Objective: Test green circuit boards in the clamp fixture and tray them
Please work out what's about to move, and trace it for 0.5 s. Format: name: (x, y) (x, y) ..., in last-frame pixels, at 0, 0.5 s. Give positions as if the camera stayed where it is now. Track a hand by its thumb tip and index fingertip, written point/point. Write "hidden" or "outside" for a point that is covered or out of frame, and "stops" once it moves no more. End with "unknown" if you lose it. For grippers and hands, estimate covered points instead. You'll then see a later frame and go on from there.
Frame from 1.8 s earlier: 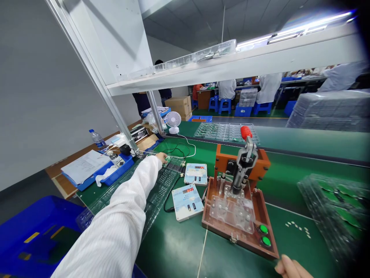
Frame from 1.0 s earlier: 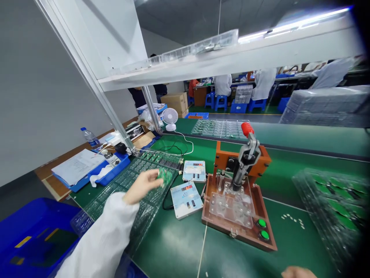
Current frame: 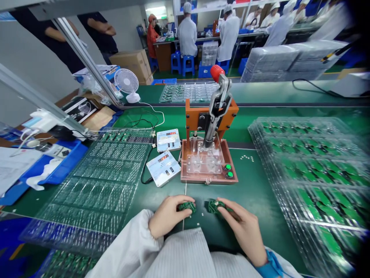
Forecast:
green circuit board: (187, 207) (197, 208)
left hand: (191, 210)/(196, 202) (200, 222)/(202, 210)
right hand: (218, 208)/(214, 201) (219, 224)/(206, 216)

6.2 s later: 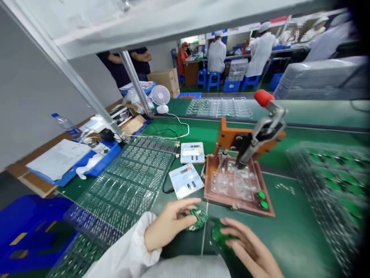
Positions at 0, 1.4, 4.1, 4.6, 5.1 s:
green circuit board: (196, 219) (208, 218) hidden hidden hidden
green circuit board: hidden hidden hidden (137, 138) (217, 216)
left hand: (195, 218)/(199, 200) (209, 222)/(214, 221) unknown

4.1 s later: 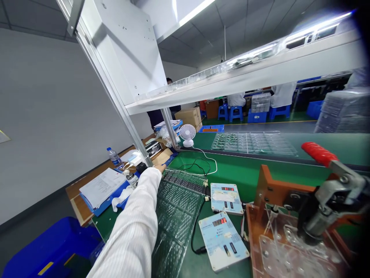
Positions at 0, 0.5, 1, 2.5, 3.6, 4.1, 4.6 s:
green circuit board: hidden hidden hidden (283, 257) (289, 263) stops
green circuit board: hidden (168, 172) outside hidden hidden hidden hidden

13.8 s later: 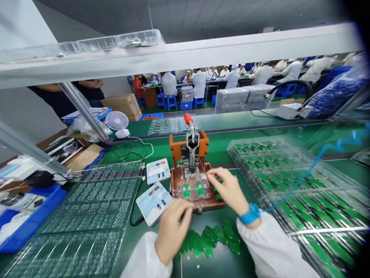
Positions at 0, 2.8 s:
left hand: (194, 210)/(199, 211) (188, 226)/(188, 232)
right hand: (210, 171)/(208, 173) (239, 220)/(236, 227)

